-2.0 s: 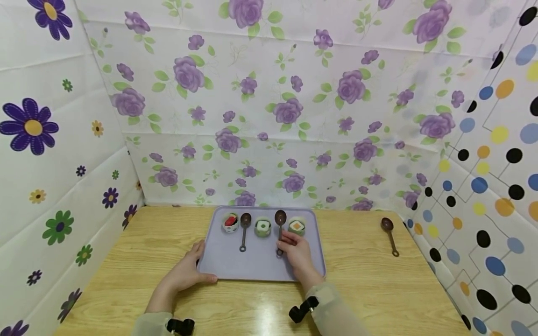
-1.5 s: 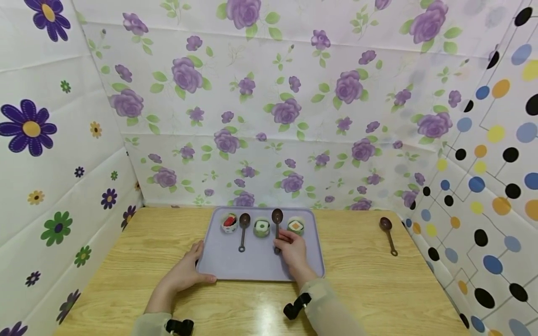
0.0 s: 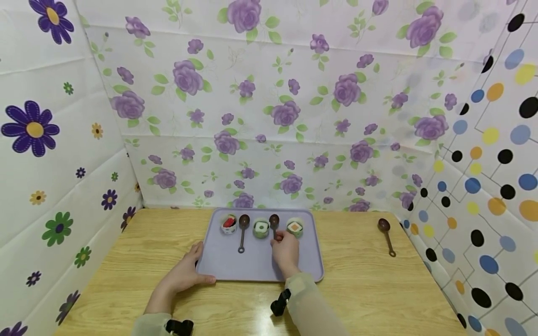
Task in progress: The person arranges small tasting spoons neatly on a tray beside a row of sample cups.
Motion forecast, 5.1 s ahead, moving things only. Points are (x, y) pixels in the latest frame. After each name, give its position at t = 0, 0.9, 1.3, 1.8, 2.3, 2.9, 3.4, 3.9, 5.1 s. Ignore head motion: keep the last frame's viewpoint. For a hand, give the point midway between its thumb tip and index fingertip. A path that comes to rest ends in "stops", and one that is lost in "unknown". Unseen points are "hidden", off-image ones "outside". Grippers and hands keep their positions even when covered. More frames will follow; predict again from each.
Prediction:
right hand: (271, 235) (271, 234) (272, 234) (276, 233) (279, 232) (292, 228) (308, 226) (325, 228) (379, 236)

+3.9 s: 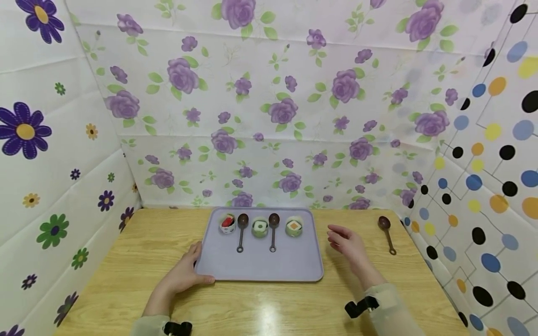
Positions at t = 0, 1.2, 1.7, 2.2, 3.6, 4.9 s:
right hand: (325, 226) (379, 233) (387, 234) (384, 234) stops

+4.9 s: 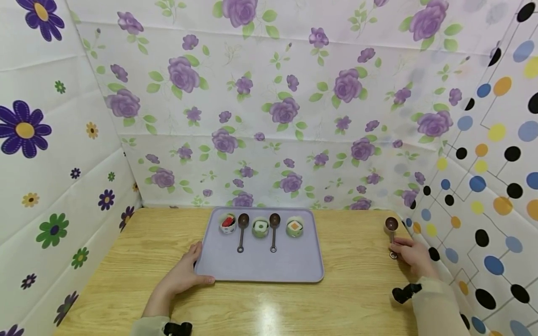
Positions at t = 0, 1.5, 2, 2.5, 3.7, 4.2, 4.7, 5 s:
small brown spoon: (393, 236) (378, 236) (357, 233) (337, 233) (314, 230) (312, 230) stops
right hand: (386, 239) (370, 239) (351, 236) (330, 238) (309, 234) (307, 234) stops

